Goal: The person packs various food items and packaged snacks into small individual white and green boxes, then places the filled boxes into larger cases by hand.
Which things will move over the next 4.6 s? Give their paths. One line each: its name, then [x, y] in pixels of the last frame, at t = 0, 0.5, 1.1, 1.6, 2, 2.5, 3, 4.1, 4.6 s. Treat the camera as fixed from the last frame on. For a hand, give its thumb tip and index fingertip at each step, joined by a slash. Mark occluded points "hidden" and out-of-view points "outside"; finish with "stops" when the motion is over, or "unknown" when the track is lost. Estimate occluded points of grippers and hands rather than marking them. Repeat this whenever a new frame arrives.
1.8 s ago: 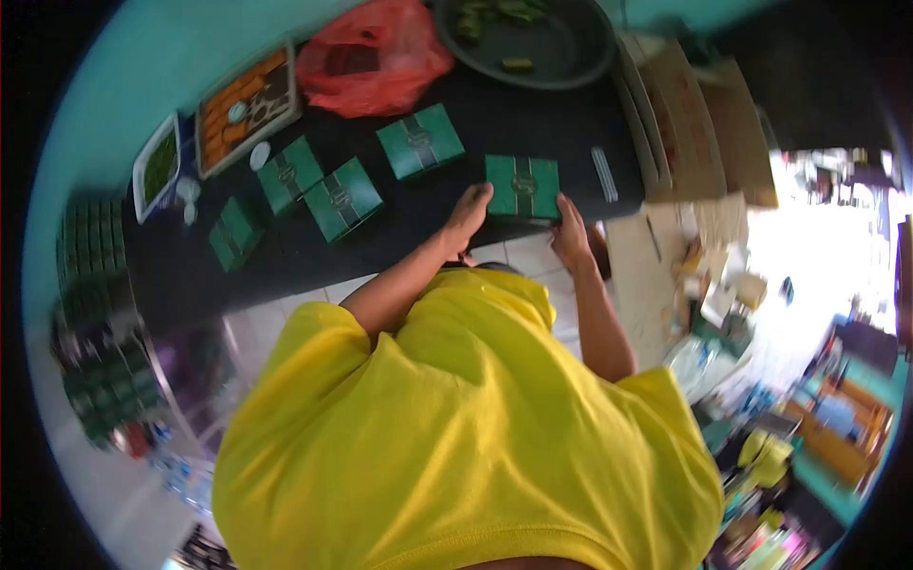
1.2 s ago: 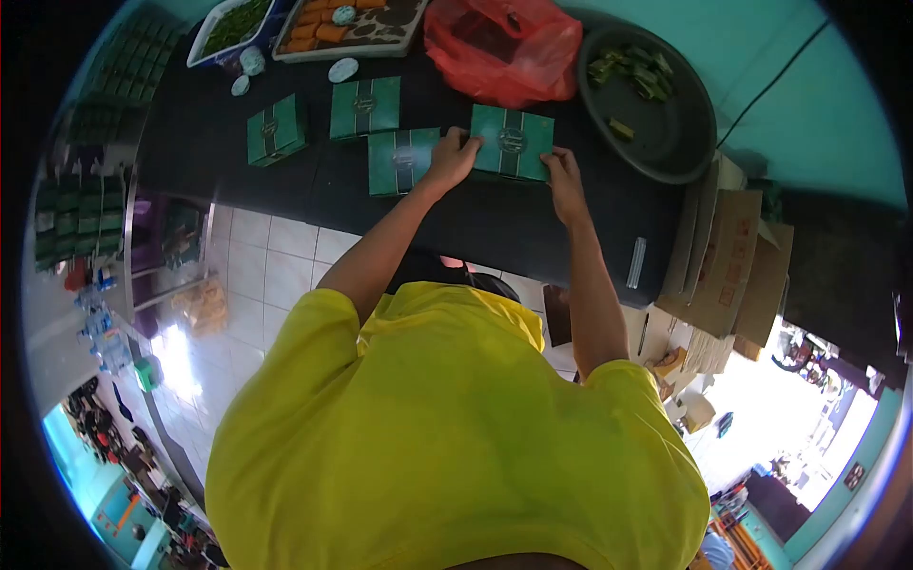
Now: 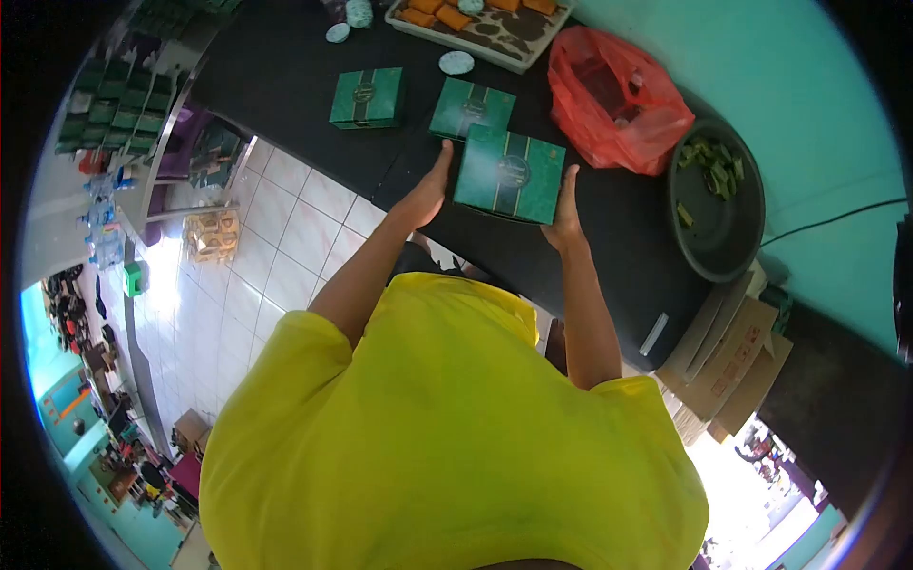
green patterned snack box: [511, 174] [490, 169] [475, 64] [497, 78] [430, 56] [197, 52] [167, 43] [166, 24] [159, 15]
green patterned snack box: hidden hidden hidden [468, 101] [425, 101] [229, 81] hidden hidden [172, 22]
green patterned snack box: hidden hidden hidden [474, 119] [446, 127] [267, 90] hidden hidden [182, 27]
green patterned snack box: [472, 111] [472, 111] [453, 93] [456, 116] [421, 125] [240, 102] hidden hidden [180, 31]
left hand: [449, 145]/[470, 151] [440, 138]/[458, 161] [432, 51]/[462, 75] [430, 65]/[457, 84] [387, 73]/[425, 93] [196, 85]/[237, 92] [148, 78]/[174, 69] [166, 54]/[182, 46] [162, 72]/[182, 71]
right hand: [571, 167]/[531, 162] [548, 198]/[530, 183] [509, 127]/[518, 114] [533, 119]/[521, 109] [519, 100]/[492, 88] [264, 47]/[258, 55] [199, 39]/[208, 35] [184, 24]/[192, 32] [178, 14]/[186, 22]

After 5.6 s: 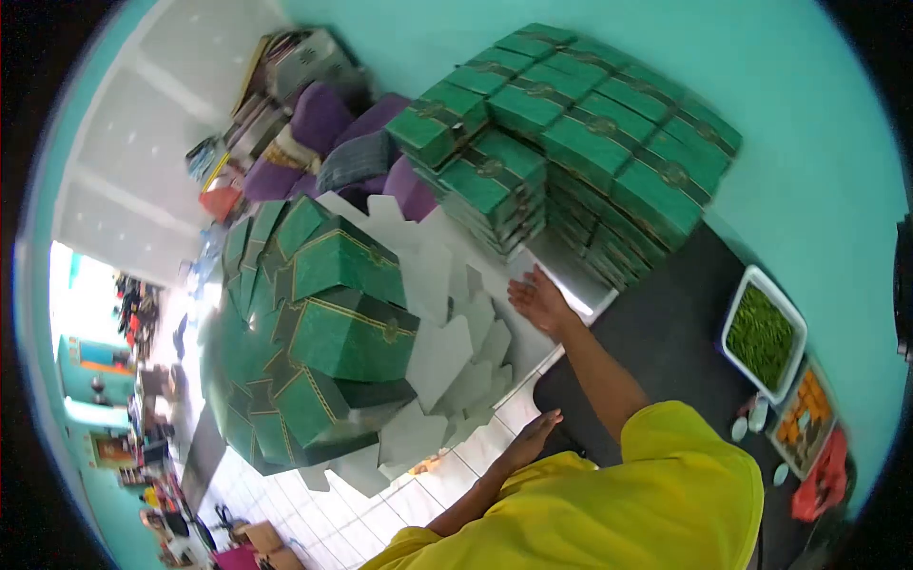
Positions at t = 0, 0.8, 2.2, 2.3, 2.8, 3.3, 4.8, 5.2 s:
green patterned snack box: [733, 504] [733, 504] [644, 376] [617, 318] [485, 152] hidden hidden hidden
left hand: [550, 416]/[557, 412] [681, 524]/[673, 512] [637, 427]/[597, 400] [610, 374]/[565, 349] [480, 166]/[449, 182] [454, 164]/[436, 178] outside unknown
right hand: [540, 265]/[525, 276] [736, 535]/[730, 534] [687, 395]/[683, 364] [666, 339]/[661, 304] [687, 405]/[688, 378] [699, 503]/[696, 491] outside unknown

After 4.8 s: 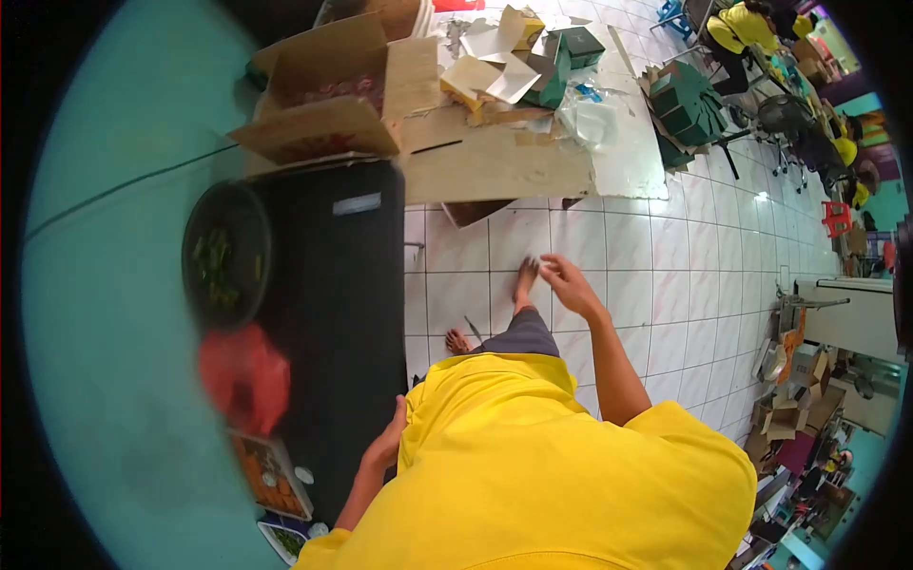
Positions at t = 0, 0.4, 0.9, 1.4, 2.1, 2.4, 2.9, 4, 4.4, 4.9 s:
dark green box with white interior: [581, 47] [581, 47] [564, 44] [620, 15] [476, 288] [416, 296] [328, 335] [300, 334] [376, 268] [314, 242]
open green and white box: [546, 71] [546, 71] [544, 63] [603, 84] [363, 415] [328, 385] [328, 385] [328, 385] [328, 385] [328, 367]
left hand: [402, 392]/[429, 400] [546, 154]/[522, 138] [571, 88]/[567, 95] [603, 82]/[599, 90] [357, 375]/[346, 394] [326, 345]/[316, 360] [318, 362]/[302, 371] [293, 398]/[285, 385] [326, 323]/[334, 306] [360, 355]/[352, 358]
right hand: [542, 272]/[541, 259] [603, 74]/[609, 62] [582, 51]/[557, 23] [649, 6]/[625, 12] [470, 229]/[458, 267] [402, 247]/[400, 282] [331, 306]/[335, 317] [312, 249]/[294, 259] [403, 183]/[397, 205] [349, 239]/[362, 213]

